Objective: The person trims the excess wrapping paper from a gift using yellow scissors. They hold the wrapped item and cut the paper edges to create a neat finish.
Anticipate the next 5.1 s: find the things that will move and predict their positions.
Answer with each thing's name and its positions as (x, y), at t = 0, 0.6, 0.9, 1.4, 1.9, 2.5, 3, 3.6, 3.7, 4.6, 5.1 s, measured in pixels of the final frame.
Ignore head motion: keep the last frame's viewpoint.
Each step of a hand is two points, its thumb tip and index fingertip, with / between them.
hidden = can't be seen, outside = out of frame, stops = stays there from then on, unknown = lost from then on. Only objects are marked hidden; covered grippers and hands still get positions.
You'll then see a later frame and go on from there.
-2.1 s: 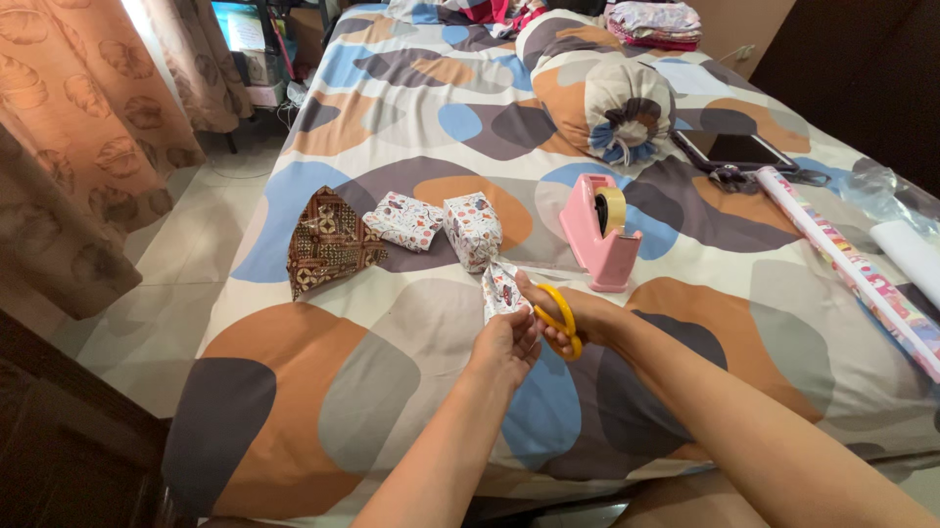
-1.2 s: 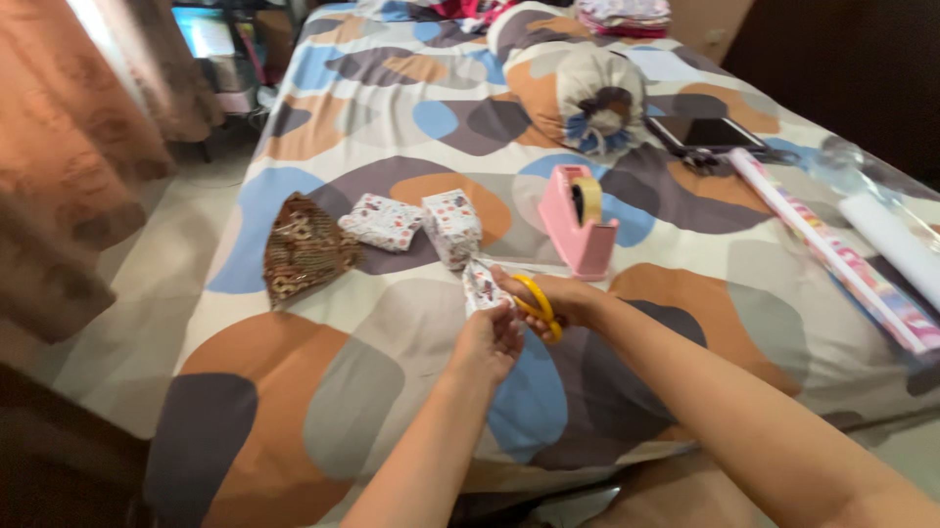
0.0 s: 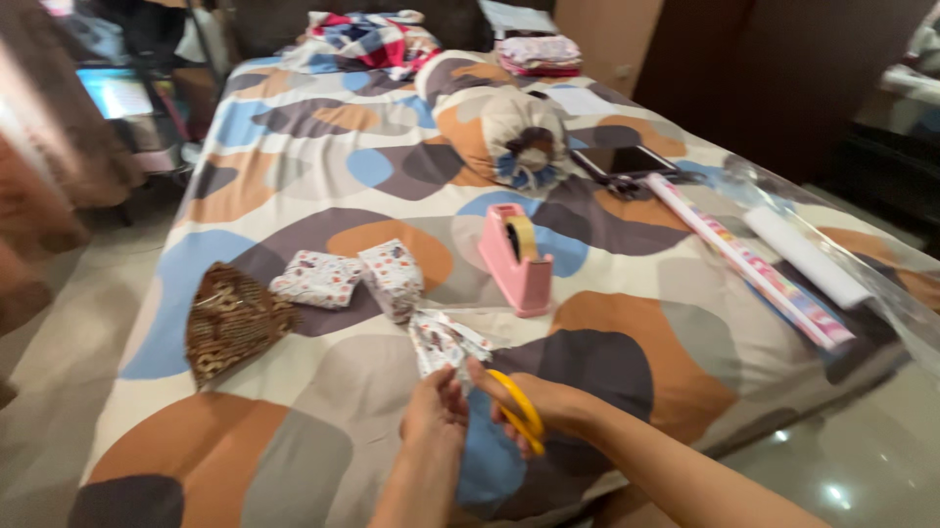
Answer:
yellow-handled scissors: (496, 393) (508, 404) (493, 404) (491, 392) (487, 390) (481, 372) (463, 354) (454, 346) stops
white patterned gift with gathered paper tail: (404, 296) (396, 300) (393, 303) (393, 306) (393, 306) (392, 307) (392, 300) (388, 293) (389, 293) (372, 285) (376, 287)
left hand: (447, 367)/(444, 372) (456, 370)/(448, 374) (454, 368)/(448, 371) (452, 370)/(449, 371) (453, 368)/(448, 371) (451, 366)/(447, 367) (445, 352)/(445, 359) (433, 357)/(416, 351) (434, 364)/(415, 339) (405, 353)/(408, 341) (409, 358)/(409, 352)
right hand: (472, 362)/(501, 422) (481, 385)/(521, 440) (465, 384)/(508, 437) (460, 381)/(512, 426) (457, 378)/(521, 428) (449, 357)/(497, 400) (433, 332)/(476, 376) (422, 321)/(459, 367) (423, 321)/(458, 372) (430, 323)/(473, 373) (423, 322)/(468, 370)

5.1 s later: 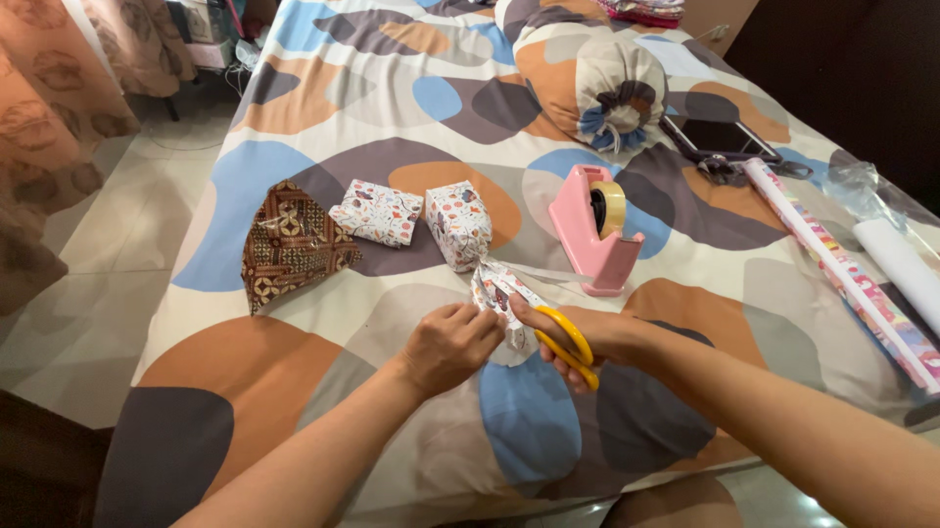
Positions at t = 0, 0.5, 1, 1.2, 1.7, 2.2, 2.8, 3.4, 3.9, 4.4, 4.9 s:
yellow-handled scissors: (545, 329) (547, 334) (539, 335) (534, 328) (538, 330) (527, 326) (538, 341) (534, 342) (570, 374) (654, 305) (570, 290)
white patterned gift with gathered paper tail: (467, 248) (470, 251) (469, 254) (470, 254) (475, 254) (471, 263) (478, 264) stops
left hand: (494, 334)/(495, 328) (492, 340)/(494, 334) (496, 346)/(498, 338) (497, 348)/(501, 342) (502, 353)/(504, 343) (501, 361)/(504, 350) (503, 366)/(505, 358) (506, 372)/(515, 360) (508, 365)/(503, 358) (503, 347)/(482, 321) (512, 336)/(466, 310)
right hand: (516, 297)/(552, 356) (517, 302)/(555, 358) (508, 307)/(552, 362) (502, 301)/(538, 361) (507, 297)/(542, 352) (497, 286)/(528, 346) (511, 303)/(539, 363) (507, 308)/(538, 366) (556, 330)/(571, 406) (632, 287)/(626, 326) (548, 291)/(571, 314)

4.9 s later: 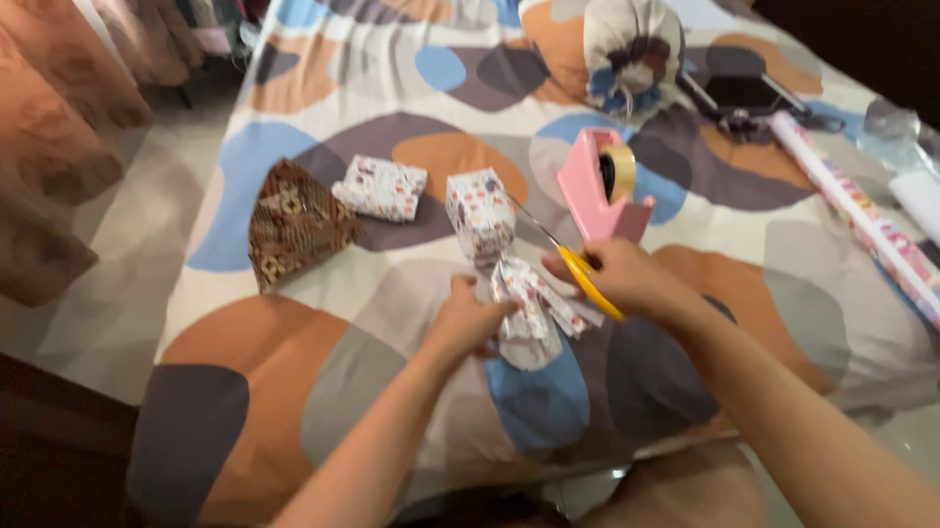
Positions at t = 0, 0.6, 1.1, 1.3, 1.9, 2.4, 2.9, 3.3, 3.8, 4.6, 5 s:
yellow-handled scissors: (570, 261) (607, 356) (592, 383) (586, 383) (581, 388) (599, 400) (608, 412) (584, 401) (581, 392) (550, 400) (554, 386)
left hand: (514, 308)/(469, 284) (485, 317)/(498, 345) (514, 316)/(489, 296) (515, 316)/(514, 294) (527, 321)/(531, 316) (537, 334)/(547, 307) (541, 338)/(538, 309) (529, 335)/(557, 279) (540, 344)/(546, 271) (538, 347)/(534, 301) (526, 347)/(533, 324)
right hand: (547, 262)/(572, 285) (596, 339)/(591, 386) (580, 378)/(585, 420) (573, 385)/(581, 419) (566, 380)/(578, 428) (588, 391)/(591, 443) (596, 402)/(604, 462) (579, 385)/(578, 446) (571, 382)/(580, 439) (552, 407)/(563, 424) (553, 391)/(578, 425)

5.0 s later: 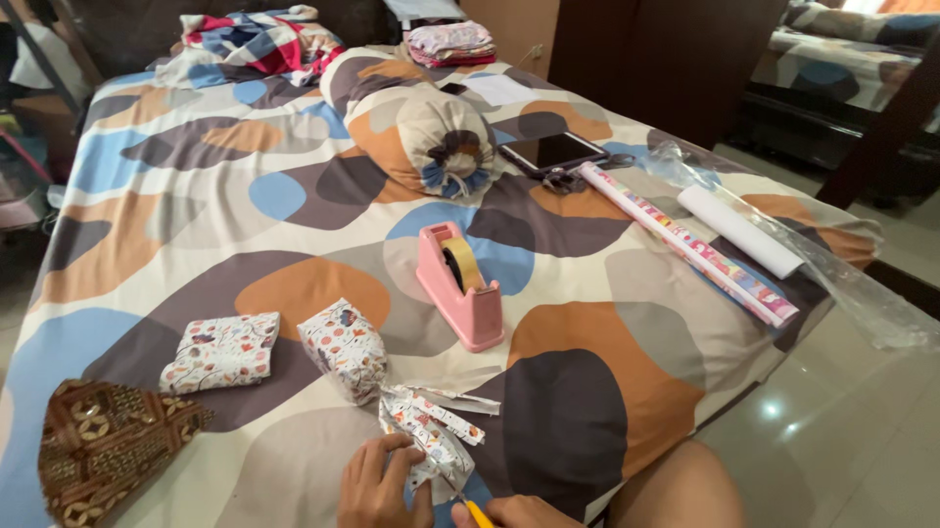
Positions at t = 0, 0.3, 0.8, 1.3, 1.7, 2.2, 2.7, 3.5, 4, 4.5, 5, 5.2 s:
yellow-handled scissors: (470, 506) (475, 508) (468, 507) (446, 489) (443, 488) (447, 475) (434, 455) (422, 447) (419, 455) (418, 447) (410, 442) (404, 439)
white patterned gift with gathered paper tail: (361, 373) (358, 377) (346, 383) (331, 371) (330, 371) (328, 372) (323, 367) (315, 361) (320, 361) stops
left hand: (420, 486)/(417, 460) (416, 484)/(418, 467) (402, 487)/(407, 472) (382, 463)/(384, 455) (379, 461)/(377, 455) (383, 460)/(384, 456) (374, 442)/(376, 441) (371, 441)/(373, 434) (377, 445)/(376, 442) (376, 443)/(377, 441) (377, 439)/(382, 432) (379, 436)/(380, 432)
right hand: (469, 515)/outside (464, 512)/outside (454, 506)/outside (425, 479)/outside (427, 477)/outside (428, 465)/(455, 524) (409, 446)/(445, 498) (399, 439)/(455, 485) (390, 448)/(468, 493) (392, 442)/(460, 475) (404, 443)/(452, 459) (405, 444)/(452, 450)

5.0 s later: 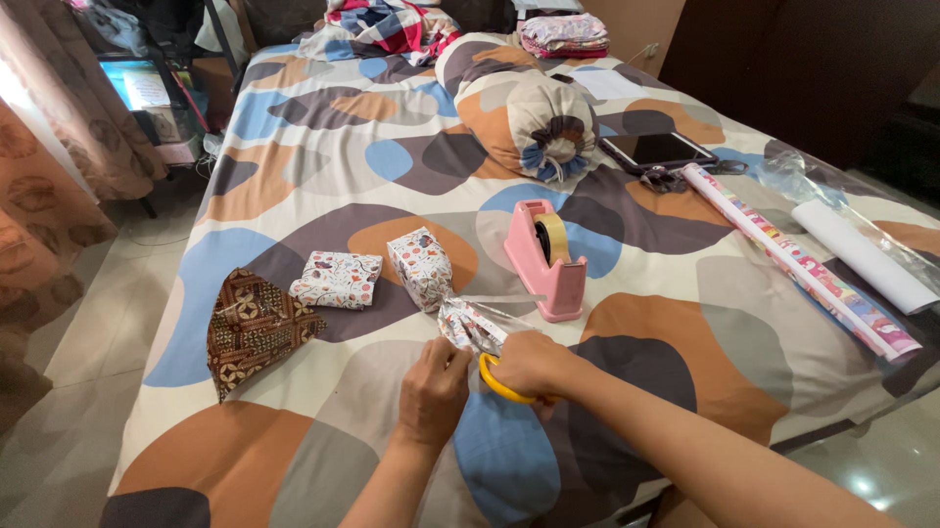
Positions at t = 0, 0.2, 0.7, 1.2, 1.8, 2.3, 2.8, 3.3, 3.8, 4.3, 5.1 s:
yellow-handled scissors: (489, 368) (484, 363) (475, 356) (471, 357) (486, 341) (485, 341) (479, 355) (469, 354) (471, 345) stops
left hand: (463, 357)/(468, 351) (465, 354)/(467, 350) (459, 354)/(460, 354) (465, 355)/(460, 359) (441, 351)/(475, 369) (450, 324)/(479, 329) (463, 339)/(469, 347) (462, 339)/(466, 335) stops
right hand: (484, 367)/(523, 392) (485, 367)/(526, 382) (473, 359)/(515, 370) (467, 366)/(512, 375) (484, 361)/(499, 373) (476, 362)/(492, 374) (479, 362)/(517, 380) (461, 357)/(507, 380) (466, 345)/(504, 367) (473, 349)/(502, 343) (477, 345)/(490, 327)

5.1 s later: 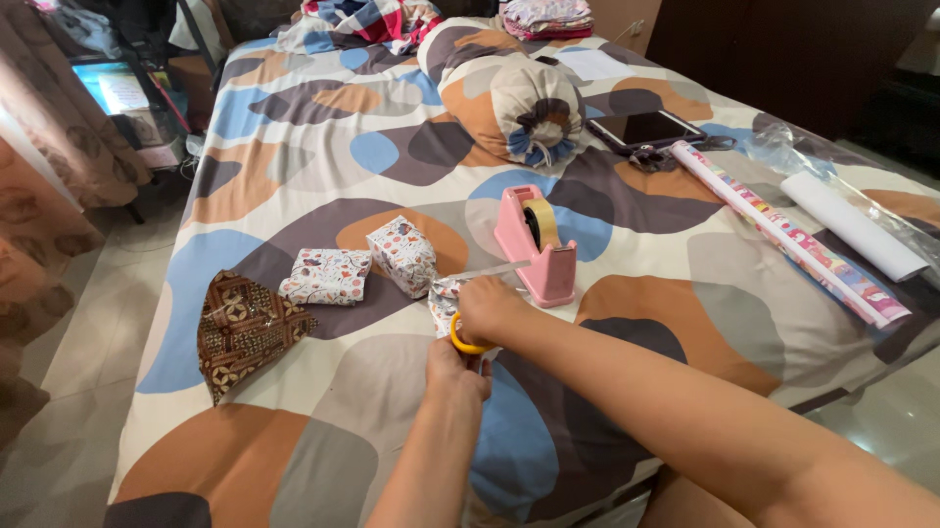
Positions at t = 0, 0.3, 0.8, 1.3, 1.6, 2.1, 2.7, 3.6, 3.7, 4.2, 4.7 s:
yellow-handled scissors: (460, 331) (463, 333) (464, 333) (464, 334) (479, 336) (512, 285) (388, 244) (447, 259) (452, 277) (474, 283) (460, 286)
white patterned gift with gathered paper tail: (413, 271) (411, 274) (413, 270) (409, 271) (407, 272) (404, 275) (389, 263) (419, 276) (413, 271) (399, 279) (386, 287)
left hand: (456, 332)/(462, 321) (453, 331)/(472, 329) (459, 359)/(433, 311) (449, 346)/(438, 347) (442, 345)/(430, 351) (427, 345)/(414, 350) (418, 357)/(414, 348) (453, 374)/(425, 329) (456, 354)/(405, 320) (421, 335)/(432, 322) (419, 330)/(400, 323)
right hand: (468, 333)/(479, 315) (473, 334)/(483, 320) (477, 329)/(485, 319) (484, 337)/(493, 328) (480, 340)/(507, 338) (482, 283)/(527, 327) (368, 274)/(423, 240) (425, 278)/(456, 287) (426, 295)/(453, 309) (462, 310)/(473, 299) (444, 314)/(452, 292)

